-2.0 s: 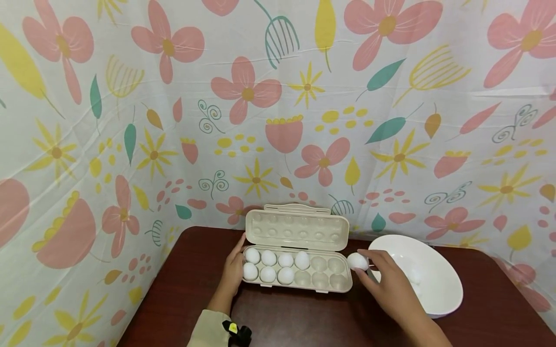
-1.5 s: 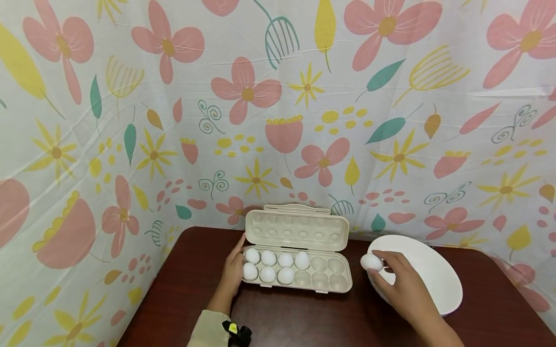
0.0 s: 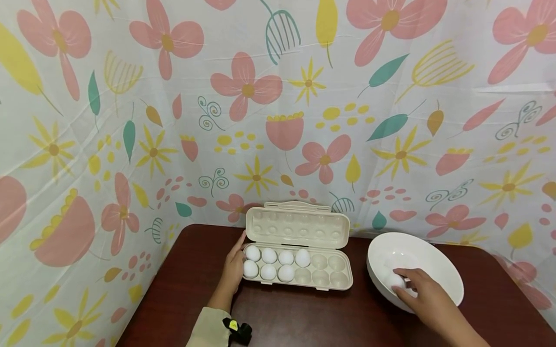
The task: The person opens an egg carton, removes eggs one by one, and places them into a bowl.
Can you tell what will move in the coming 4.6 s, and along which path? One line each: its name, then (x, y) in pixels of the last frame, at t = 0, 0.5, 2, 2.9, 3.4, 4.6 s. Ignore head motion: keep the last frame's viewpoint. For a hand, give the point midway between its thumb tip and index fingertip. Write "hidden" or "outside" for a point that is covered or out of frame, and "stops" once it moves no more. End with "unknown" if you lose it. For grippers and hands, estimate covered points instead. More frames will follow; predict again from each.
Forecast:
right hand: (403, 281) (404, 285) (409, 288) (402, 271) (388, 266) (359, 261)

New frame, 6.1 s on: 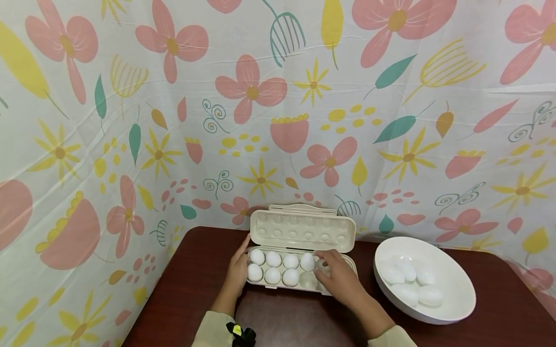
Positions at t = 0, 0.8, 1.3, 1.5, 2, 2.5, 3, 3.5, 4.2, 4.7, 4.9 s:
white egg: (308, 261) (307, 261) (307, 261) (307, 262) (307, 262) (308, 261) (313, 259) (321, 260) (339, 257) (354, 258) (361, 260)
right hand: (323, 262) (315, 260) (315, 262) (315, 264) (316, 265) (318, 262) (323, 261) (331, 261) (349, 258) (364, 259) (371, 259)

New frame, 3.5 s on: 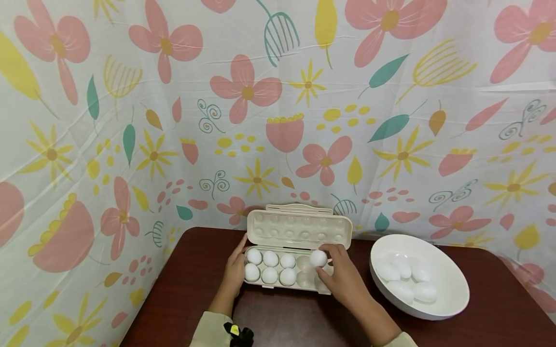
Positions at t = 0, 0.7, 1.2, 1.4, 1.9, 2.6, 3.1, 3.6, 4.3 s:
white egg: (318, 258) (336, 255) (350, 256) (357, 258) (375, 261) (400, 271) (412, 279) (418, 285) (422, 289)
right hand: (327, 260) (345, 256) (360, 256) (367, 257) (385, 259) (405, 270) (418, 280) (424, 285) (428, 288)

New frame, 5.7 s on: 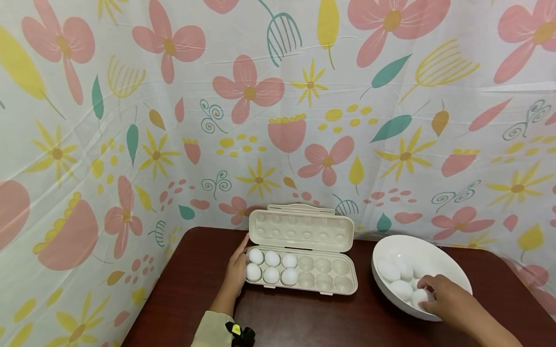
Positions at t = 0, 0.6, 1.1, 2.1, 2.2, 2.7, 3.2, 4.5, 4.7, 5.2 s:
right hand: (427, 297) (430, 297) (436, 297) (428, 284) (426, 281) (415, 273) (395, 272) (348, 271) (343, 271) (327, 272)

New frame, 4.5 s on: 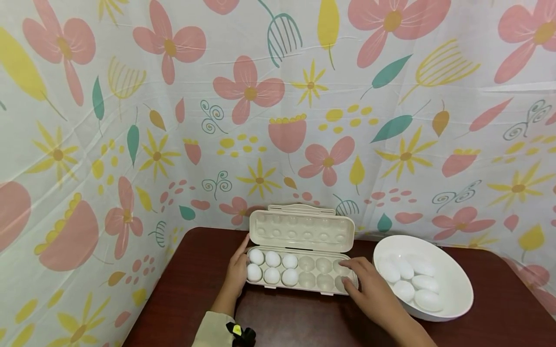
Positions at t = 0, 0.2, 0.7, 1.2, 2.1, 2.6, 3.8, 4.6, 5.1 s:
white egg: (290, 277) (290, 277) (290, 277) (290, 277) (290, 277) (290, 277) (293, 275) (304, 268) (317, 262)
right hand: (348, 271) (343, 272) (328, 272) (312, 276) (299, 275) (298, 276) (302, 274) (312, 267) (326, 263)

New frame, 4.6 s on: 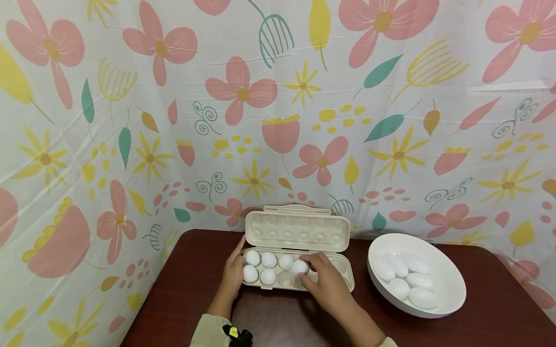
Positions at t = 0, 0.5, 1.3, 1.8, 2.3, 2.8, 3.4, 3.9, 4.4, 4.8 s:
white egg: (300, 268) (313, 262) (346, 253) (362, 249) (378, 251) (384, 259) (386, 271) stops
right hand: (308, 267) (321, 263) (356, 252) (373, 249) (388, 251) (394, 258) (394, 269) (391, 272) stops

